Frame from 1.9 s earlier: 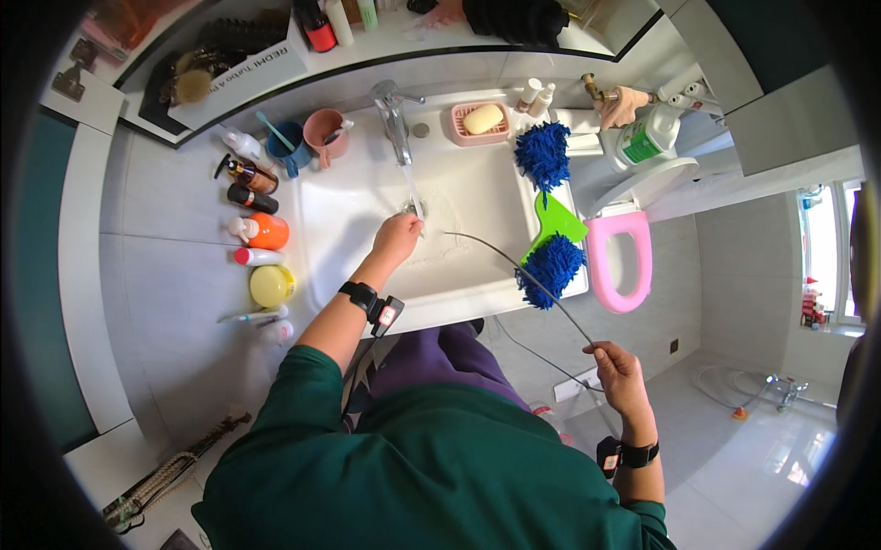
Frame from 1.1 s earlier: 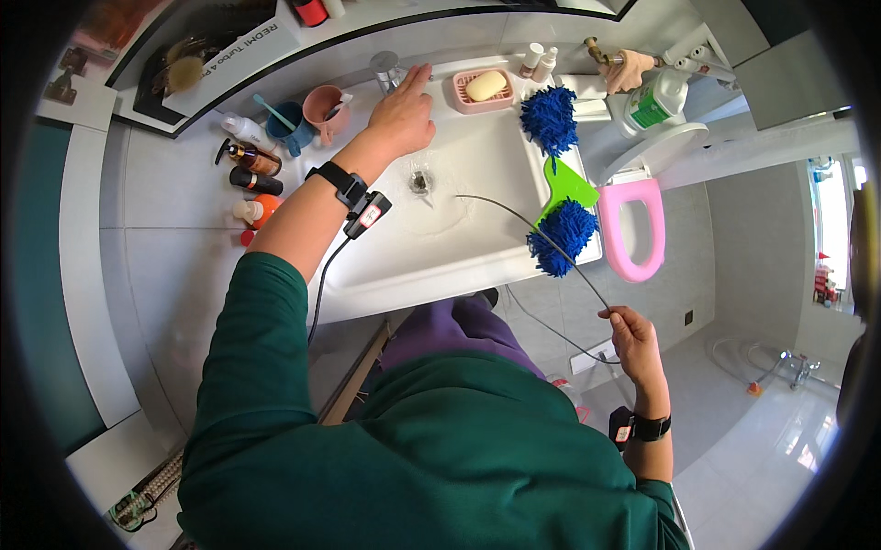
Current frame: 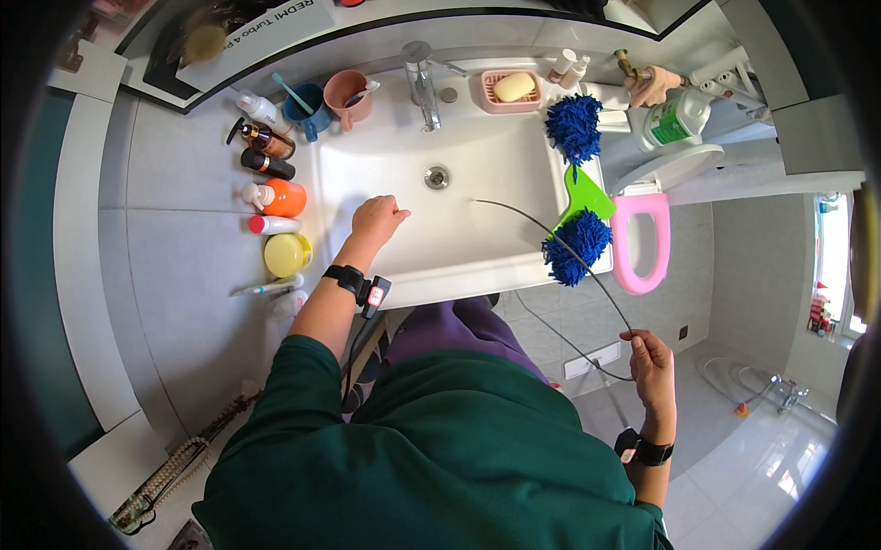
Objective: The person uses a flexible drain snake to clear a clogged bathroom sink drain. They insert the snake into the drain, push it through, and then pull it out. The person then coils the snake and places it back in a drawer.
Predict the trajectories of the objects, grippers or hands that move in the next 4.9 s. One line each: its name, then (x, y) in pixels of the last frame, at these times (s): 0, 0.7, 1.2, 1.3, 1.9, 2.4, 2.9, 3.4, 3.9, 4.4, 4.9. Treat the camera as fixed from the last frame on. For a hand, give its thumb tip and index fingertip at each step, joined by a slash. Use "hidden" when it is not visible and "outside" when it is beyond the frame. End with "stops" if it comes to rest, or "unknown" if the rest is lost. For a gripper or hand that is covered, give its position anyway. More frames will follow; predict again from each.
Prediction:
flexible gray and blue drain snake: (593, 274) (583, 273) (575, 266) (574, 265) (549, 271) (519, 278) (538, 284) (595, 369) (643, 418) (629, 418) (627, 430)
left hand: (400, 214)/(392, 216) (396, 225)/(397, 213) (394, 230)/(392, 222) (394, 229)/(393, 221) (438, 240)/(435, 218) (450, 231)/(438, 215) (436, 215)/(436, 212) (551, 308)/(545, 306) (650, 384)/(644, 390) (627, 406)/(619, 418) (617, 412)/(609, 428)
right hand: (634, 338)/(623, 341) (628, 336)/(618, 339) (621, 328)/(612, 331) (619, 328)/(611, 330) (597, 328)/(590, 326) (570, 329)/(566, 325) (579, 340)/(577, 334) (592, 406)/(592, 405) (609, 442)/(602, 437) (646, 439)/(646, 431) (645, 457)/(641, 453)

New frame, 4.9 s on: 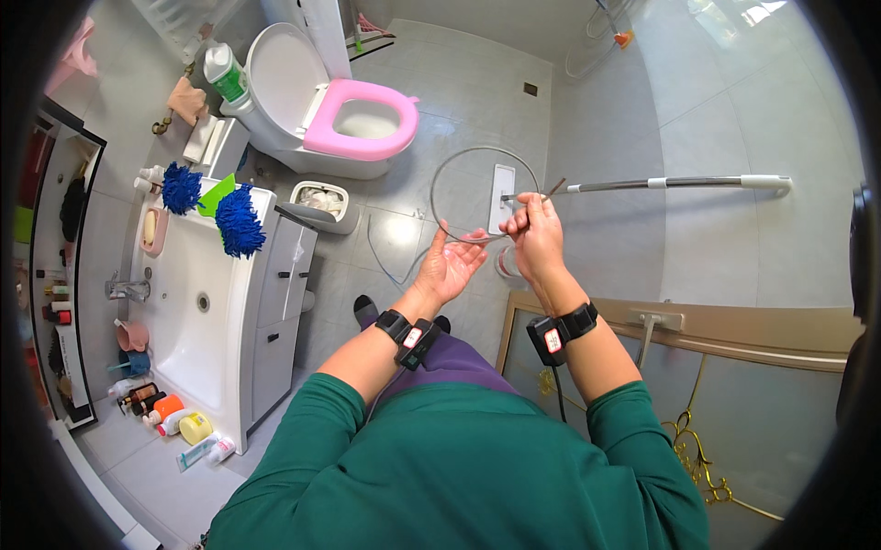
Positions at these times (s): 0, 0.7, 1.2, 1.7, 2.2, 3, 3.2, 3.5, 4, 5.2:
flexible gray and blue drain snake: (475, 213) (514, 279) (493, 262) (457, 233) (553, 175) (495, 262) (485, 268) (494, 267) (496, 268) (554, 178)
left hand: (442, 222)/(475, 235) (492, 257)/(490, 259) (482, 257)/(480, 275) (430, 211)/(428, 218) (510, 302)/(507, 299) (473, 238)/(471, 246) (479, 253)/(472, 267) (482, 253)/(468, 274) (479, 249)/(471, 279) (509, 304)/(504, 304)
right hand: (534, 195)/(522, 200) (548, 267)/(542, 275) (513, 233)/(521, 212) (492, 216)/(487, 230) (570, 195)/(556, 202) (524, 263)/(520, 266) (511, 266)/(515, 261) (520, 259)/(531, 235) (520, 257)/(531, 227) (584, 175)/(582, 182)

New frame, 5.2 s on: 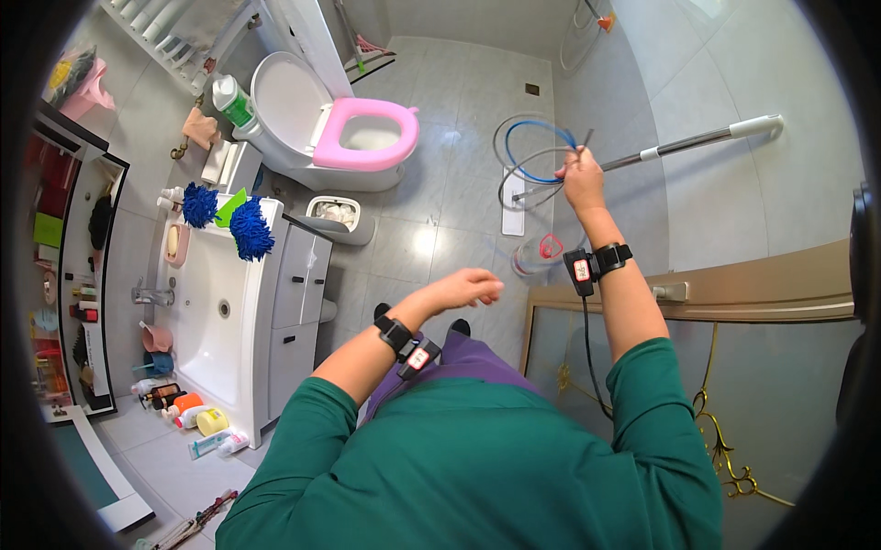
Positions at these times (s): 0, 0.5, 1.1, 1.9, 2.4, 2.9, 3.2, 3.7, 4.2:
flexible gray and blue drain snake: (535, 159) (520, 217) (466, 250) (455, 267) (446, 274) (439, 281) (447, 267) (446, 290) (442, 301)
left hand: (500, 287)/(499, 289) (502, 250)/(469, 230) (442, 228)/(442, 243) (429, 246)/(409, 272) (415, 245)/(396, 282) (402, 243)/(391, 279) (414, 240)/(411, 256) (443, 257)/(450, 241) (445, 274)/(431, 281)
right hand: (564, 152)/(565, 161) (546, 217)/(537, 225) (490, 238)/(491, 246) (479, 260)/(489, 253) (473, 266)/(484, 258) (466, 263)/(471, 261) (467, 237)/(467, 237) (447, 251)/(445, 248) (443, 261)/(443, 248)

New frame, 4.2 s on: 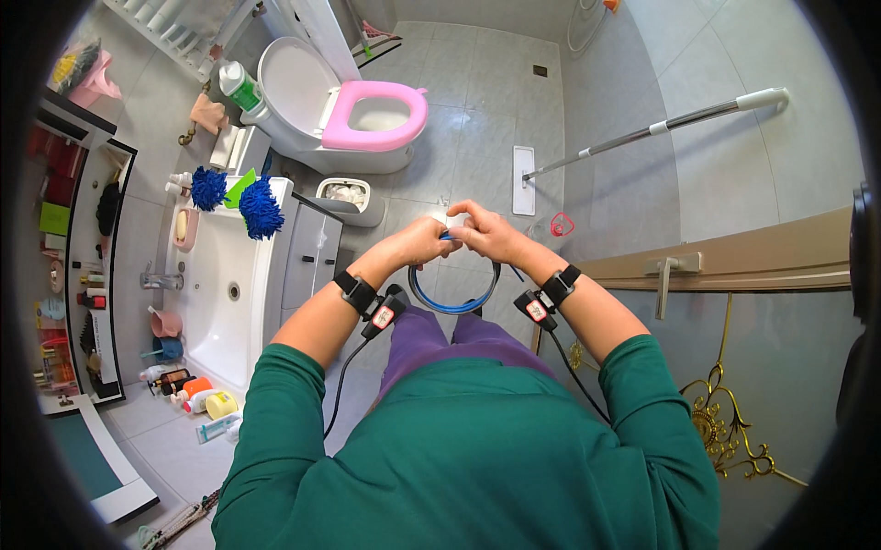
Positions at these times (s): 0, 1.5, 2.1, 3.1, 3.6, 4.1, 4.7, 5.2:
flexible gray and blue drain snake: (454, 272) (448, 242) (454, 245) (451, 239) (447, 237) (448, 239) (449, 241) (433, 257)
left hand: (457, 245)/(443, 252) (444, 196)/(429, 202) (450, 213)/(433, 219) (425, 230)/(410, 190) (411, 227)/(389, 182) (415, 235)/(403, 230) (421, 216)/(416, 235) (402, 220)/(385, 244)
right hand: (455, 231)/(455, 218) (497, 218)/(473, 233) (481, 223)/(477, 223) (484, 234)/(482, 226) (477, 235)/(483, 226) (480, 229)/(488, 219) (478, 229)/(481, 233) (475, 230)/(483, 242)

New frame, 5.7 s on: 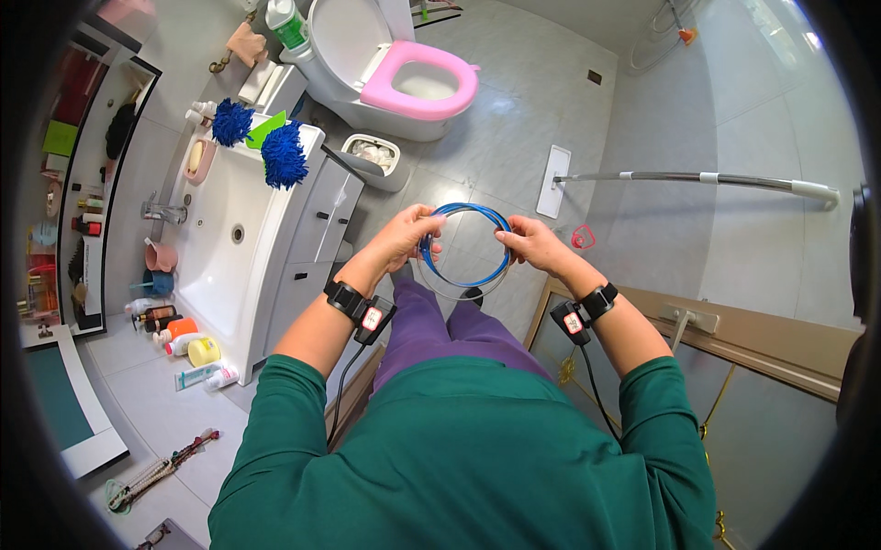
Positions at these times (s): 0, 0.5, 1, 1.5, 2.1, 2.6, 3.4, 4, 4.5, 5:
flexible gray and blue drain snake: (465, 247) (461, 236) (461, 242) (467, 235) (467, 258) (485, 261) (494, 260) (477, 235) (381, 232) (315, 264)
white vanity drawer: (340, 221) (340, 221) (340, 221) (340, 221) (343, 231) (382, 241) (361, 223) stops
clear plastic bag: hidden hidden hidden hidden hidden (371, 222) (360, 216) (317, 246) (225, 267) (217, 273)
left hand: (439, 215)/(439, 219) (407, 198)/(428, 207) (414, 211)/(435, 220) (368, 233)/(375, 240) (344, 228)/(351, 233) (397, 251)/(406, 253) (350, 220)/(352, 217) (268, 252)/(278, 223) (140, 283)/(167, 233) (174, 319)/(193, 273)
right hand: (497, 234)/(500, 241) (490, 226)/(491, 220) (486, 230)/(486, 225) (486, 225)/(485, 227) (486, 247)/(485, 251) (505, 249)/(503, 252) (516, 253)/(513, 254) (499, 216)/(495, 219) (401, 199)/(397, 205) (321, 236)/(322, 242)

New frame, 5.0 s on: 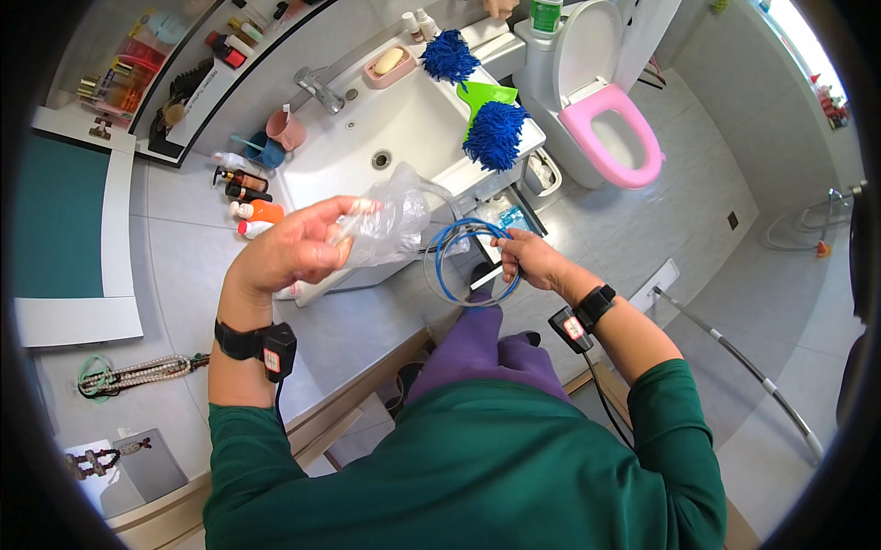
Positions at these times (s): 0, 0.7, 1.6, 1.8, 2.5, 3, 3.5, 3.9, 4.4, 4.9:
flexible gray and blue drain snake: (474, 261) (446, 225) (447, 204) (467, 197) (588, 267) (582, 280) (592, 301) hidden hidden hidden
clear plastic bag: (391, 220) (406, 247) (399, 189) (418, 170) (548, 245) (582, 276) (573, 295) (577, 311) (568, 295) (575, 312)
left hand: (334, 261)/(377, 212) (447, 346)/(477, 268) (339, 212)/(375, 125) (348, 162)/(398, 88) (515, 214)/(518, 211) (562, 274)/(548, 277) (578, 303)/(598, 267) (617, 290)/(630, 258) (625, 259)/(616, 261) (602, 295)/(617, 288)
right hand: (498, 241)/(494, 246) (454, 228)/(450, 231) (460, 210)/(458, 181) (497, 207)/(496, 168) (616, 237)/(616, 239) (632, 278)/(632, 282) (613, 295)/(616, 295) (620, 295)/(623, 277) (630, 279)/(638, 276) (626, 264)/(596, 289)

